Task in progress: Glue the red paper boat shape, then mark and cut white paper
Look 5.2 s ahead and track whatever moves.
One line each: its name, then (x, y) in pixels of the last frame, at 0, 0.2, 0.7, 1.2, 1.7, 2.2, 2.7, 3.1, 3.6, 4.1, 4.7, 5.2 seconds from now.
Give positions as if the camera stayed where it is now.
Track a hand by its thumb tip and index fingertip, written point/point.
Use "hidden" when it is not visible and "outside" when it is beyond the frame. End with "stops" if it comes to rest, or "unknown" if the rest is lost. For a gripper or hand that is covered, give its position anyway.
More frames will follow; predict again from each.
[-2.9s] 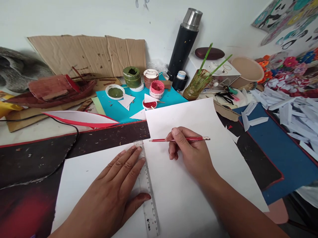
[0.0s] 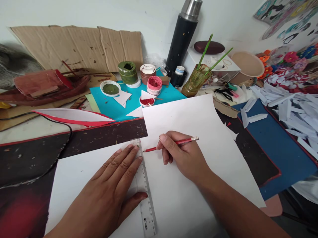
red pencil: (171, 145) (170, 145) (171, 145) (170, 145) (170, 145) (175, 141) (175, 139) (176, 141) (175, 141) (172, 140) (171, 138) (165, 132)
clear plastic ruler: (142, 183) (142, 183) (142, 184) (142, 184) (142, 184) (142, 185) (137, 198) (129, 225) outside (130, 236) (141, 223) (140, 211)
left hand: (144, 191)/(144, 158) (144, 190)/(144, 158) (145, 189)/(145, 158) (144, 190)/(145, 158) (144, 190)/(144, 158) (145, 190)/(144, 158) (145, 194)/(141, 169) (144, 223)/(145, 212) (106, 231)/(130, 215) (121, 233)/(135, 212) (130, 213)/(140, 191) (124, 210)/(133, 188)
right hand: (159, 133)/(159, 151) (159, 134)/(160, 152) (158, 134)/(159, 152) (158, 134)/(159, 152) (159, 134)/(159, 152) (166, 127)/(164, 145) (171, 124)/(166, 142) (172, 126)/(165, 143) (168, 128)/(165, 143) (166, 126)/(163, 142) (166, 121)/(162, 139) (160, 115)/(156, 132)

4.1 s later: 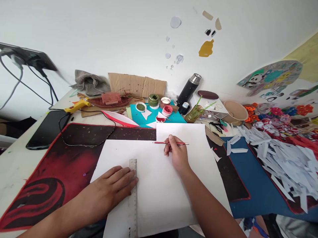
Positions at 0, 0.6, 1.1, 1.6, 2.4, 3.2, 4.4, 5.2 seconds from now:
red pencil: (171, 143) (170, 142) (168, 138) (175, 134) (175, 135) (174, 135) stops
clear plastic ruler: (133, 195) (141, 191) (142, 184) (141, 163) (138, 157) (132, 155) (128, 154) (128, 153)
left hand: (129, 191)/(139, 183) (135, 184)/(144, 172) (134, 178)/(140, 169) (131, 163)/(127, 163) (134, 174)/(139, 161) (124, 173)/(126, 158) (123, 171)/(124, 155) (122, 171)/(124, 154)
right hand: (169, 134)/(165, 144) (169, 131)/(165, 142) (168, 127)/(162, 138) (174, 125)/(170, 136) (174, 126)/(170, 136) (172, 127)/(170, 137) (170, 128)/(168, 138) (168, 128)/(167, 138)

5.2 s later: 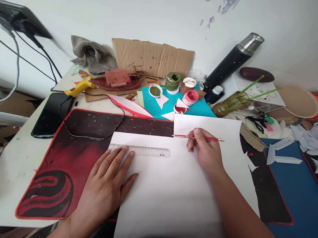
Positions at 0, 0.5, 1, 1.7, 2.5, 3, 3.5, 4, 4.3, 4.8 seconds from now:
red pencil: (198, 138) (198, 138) (198, 138) (197, 138) (196, 138) (196, 138) (196, 138) (186, 138) (160, 136) (129, 133)

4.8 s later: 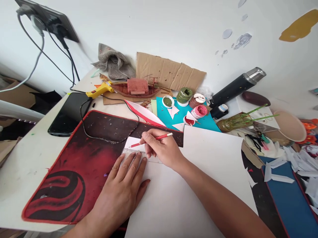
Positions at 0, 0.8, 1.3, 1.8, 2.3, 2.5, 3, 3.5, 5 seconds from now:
red pencil: (150, 140) (144, 140) (144, 140) (149, 141) (162, 145) (168, 146) (179, 149) (182, 150) (202, 151)
clear plastic ruler: (151, 156) (150, 157) (150, 157) (150, 157) (149, 157) (148, 156) (149, 156) (149, 157) (178, 167)
left hand: (148, 177)/(147, 158) (148, 177)/(147, 159) (147, 176)/(146, 158) (147, 176)/(148, 158) (145, 176)/(148, 159) (144, 174)/(147, 159) (143, 175)/(148, 159) (144, 175)/(149, 158) (175, 187)/(173, 168)
right hand: (142, 131)/(143, 145) (134, 133)/(135, 145) (133, 133)/(135, 145) (139, 134)/(140, 147) (153, 137)/(154, 150) (159, 138)/(159, 150) (170, 141)/(169, 153) (176, 141)/(174, 153) (203, 142)/(191, 150)

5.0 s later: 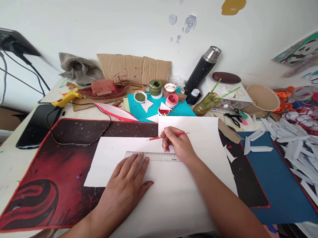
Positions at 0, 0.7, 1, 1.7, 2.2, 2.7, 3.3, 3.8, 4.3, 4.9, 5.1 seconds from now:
red pencil: (168, 136) (174, 133) (178, 132) (181, 130) (183, 129) (181, 129) stops
left hand: (150, 176)/(148, 159) (152, 174)/(151, 155) stops
right hand: (165, 127)/(161, 138) (172, 123)/(167, 135) (176, 121)/(170, 134) (179, 119)/(174, 131) stops

